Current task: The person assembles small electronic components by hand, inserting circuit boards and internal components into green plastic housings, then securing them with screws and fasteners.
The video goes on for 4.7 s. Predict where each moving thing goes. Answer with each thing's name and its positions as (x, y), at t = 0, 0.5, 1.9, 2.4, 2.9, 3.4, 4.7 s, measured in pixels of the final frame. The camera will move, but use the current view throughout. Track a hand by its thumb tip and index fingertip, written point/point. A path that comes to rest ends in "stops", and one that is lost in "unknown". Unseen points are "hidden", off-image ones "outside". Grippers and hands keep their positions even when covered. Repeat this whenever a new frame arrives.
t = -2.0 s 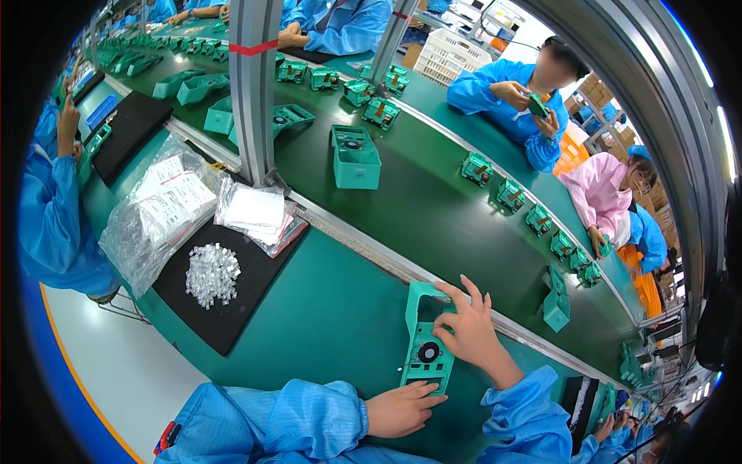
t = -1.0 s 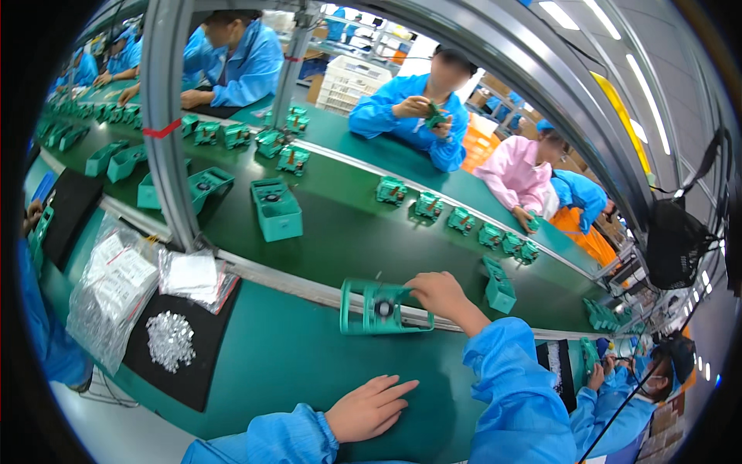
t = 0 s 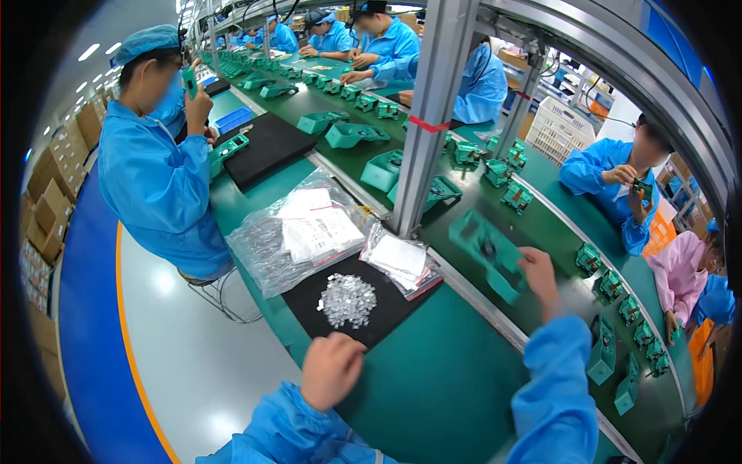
green plastic housing with speaker: (488, 254) (506, 397) (504, 384) (504, 385) (504, 386) (506, 385) (587, 328)
green plastic housing with speaker: (432, 193) (432, 193) (432, 193) (432, 193) (432, 193) (432, 193) (457, 220)
left hand: (363, 360)/(368, 352) (353, 329)/(353, 324) outside/(501, 447) unknown
right hand: (520, 266)/(513, 257) (509, 366)/(495, 367) (512, 378)/(516, 380) (514, 376)/(518, 376) (515, 379)/(520, 379) (519, 372)/(522, 364) (464, 221)/(483, 217)

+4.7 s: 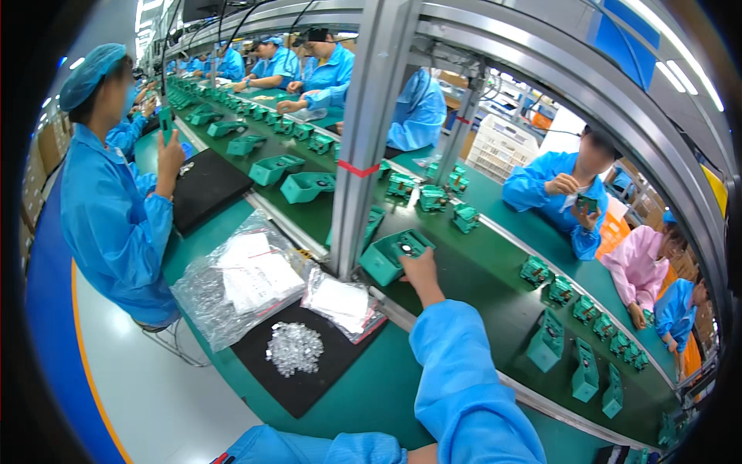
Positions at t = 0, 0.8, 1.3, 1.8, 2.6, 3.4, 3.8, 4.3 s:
green plastic housing with speaker: (395, 255) (455, 418) (462, 412) (469, 406) (456, 406) (457, 407) (462, 404) (466, 407)
left hand: outside (288, 374)/(284, 369) (279, 364)/(277, 364) (468, 431)/(471, 428) outside outside outside outside
right hand: (403, 253)/(424, 246) (463, 415)/(446, 414) (450, 454)/(442, 449) (470, 430)/(480, 429) (474, 400)/(480, 398) (468, 395)/(476, 393) (487, 394)/(493, 382) outside

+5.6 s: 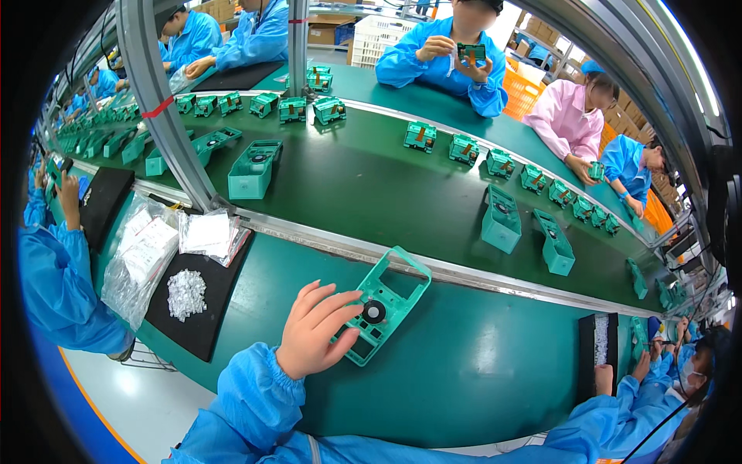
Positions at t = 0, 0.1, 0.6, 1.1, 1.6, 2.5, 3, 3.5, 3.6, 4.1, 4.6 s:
green plastic housing with speaker: (381, 306) (382, 307) (380, 297) (380, 297) (380, 302) (384, 297) (383, 298) (385, 298) (386, 297) (378, 299) (436, 218)
left hand: (351, 333)/(359, 314) (343, 337)/(350, 319) (392, 345)/(399, 335) (376, 343)/(381, 334) (363, 334)/(367, 329) (361, 338)/(365, 334) (360, 340)/(365, 334) (363, 337)/(365, 332) (364, 336)/(365, 331) (365, 333)/(368, 326) (183, 317)/(176, 304)
right hand: (596, 365)/(598, 366) (601, 363)/(601, 364) (411, 339)/(401, 340) (390, 333)/(378, 333) (434, 272)/(438, 263) (405, 280)/(409, 265) (402, 279)/(407, 264) (402, 278)/(405, 265) (403, 277)/(406, 265) (396, 266)/(386, 250) (465, 229)/(464, 228)

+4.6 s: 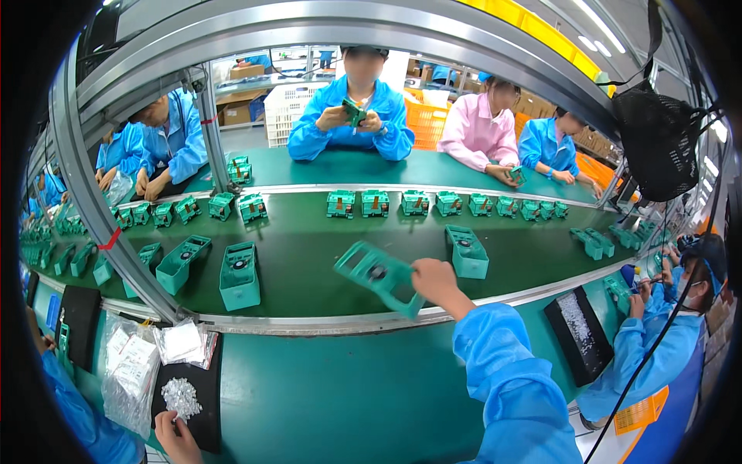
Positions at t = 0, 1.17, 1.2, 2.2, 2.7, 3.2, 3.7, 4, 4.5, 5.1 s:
green plastic housing with speaker: (380, 277) (426, 255) stops
green plastic housing with speaker: (239, 275) (352, 387) (347, 387) (354, 382) (353, 381) (354, 380) (349, 369) (346, 367) (327, 368) (314, 360)
left hand: (182, 421)/(173, 411) (300, 406)/(299, 404) (311, 407)/(311, 406) (389, 448)/(393, 418) (387, 447)/(391, 417) (377, 432)/(389, 415) (361, 423)/(377, 406) (356, 419)/(370, 405) (344, 415)/(346, 402) (327, 410)/(321, 402)
right hand: (413, 277)/(412, 276) (352, 361)/(336, 361) (350, 365)/(333, 364) (374, 370)/(378, 366) (371, 368)/(377, 362) (550, 290)/(551, 283) (584, 324)/(586, 326) (586, 324)/(587, 327) (493, 344)/(494, 346) (332, 394)/(327, 400)

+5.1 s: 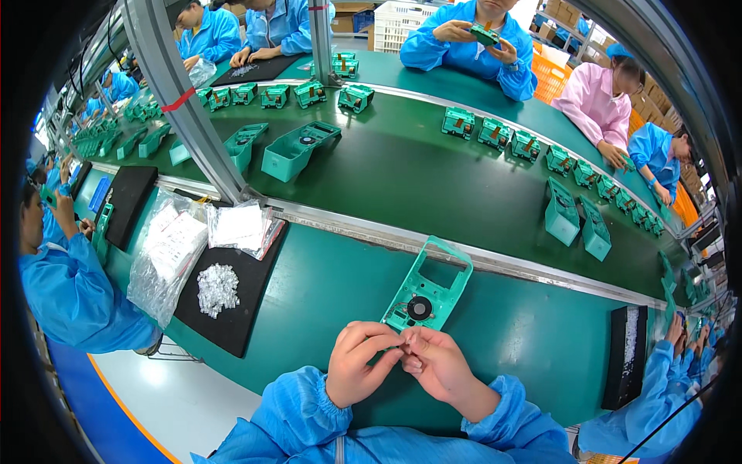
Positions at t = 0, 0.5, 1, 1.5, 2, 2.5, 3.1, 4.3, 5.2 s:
green plastic housing with speaker: (427, 292) (427, 292) (427, 292) (427, 292) (427, 292) (415, 290) (417, 286) (405, 284) (481, 206)
left hand: (399, 353)/(399, 342) (393, 348)/(395, 343) (393, 350)/(390, 345) (387, 347)/(387, 341) (381, 345)/(384, 341) (399, 336)/(405, 332) (400, 325)/(404, 322) (399, 314)/(401, 311) (193, 307)/(193, 301)
right hand: (414, 335)/(405, 341) (402, 340)/(392, 340) (398, 346)/(389, 346) (397, 339)/(388, 342) (391, 337)/(385, 341) (448, 248)/(450, 240) (431, 251)/(433, 247) (426, 248)/(428, 245) (507, 214)/(512, 217)

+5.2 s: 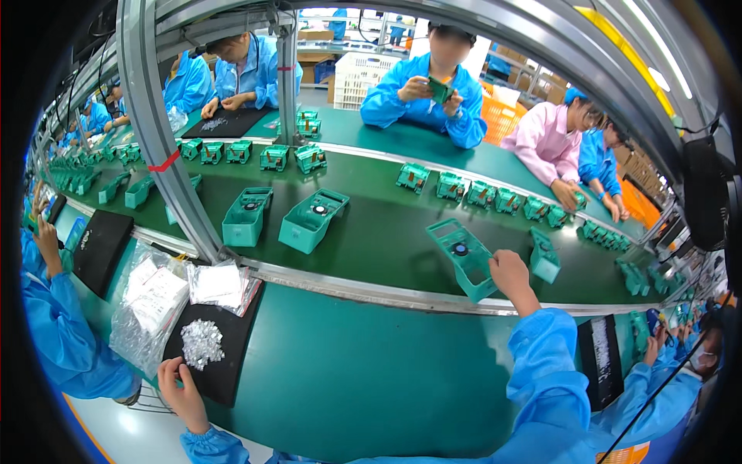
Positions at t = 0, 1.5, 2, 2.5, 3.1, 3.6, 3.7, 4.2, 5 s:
green plastic housing with speaker: (464, 258) (483, 246) stops
green plastic housing with speaker: (313, 219) (386, 364) (382, 358) (387, 357) (393, 356) (393, 355) (393, 354) (393, 347) (376, 329)
left hand: (179, 368)/(179, 362) (273, 369)/(272, 365) (363, 393)/(360, 389) (397, 421)/(401, 399) (409, 430)/(412, 403) (408, 430)/(411, 402) (408, 431)/(411, 402) (387, 414)/(400, 397) (389, 396)/(390, 382)
right hand: (488, 262)/(492, 263) (384, 335)/(365, 333) (362, 393)/(368, 387) (399, 348)/(402, 345) (398, 345)/(401, 343) (397, 342)/(404, 340) (397, 341)/(401, 339) (398, 337)/(404, 330) (424, 354)/(392, 348)

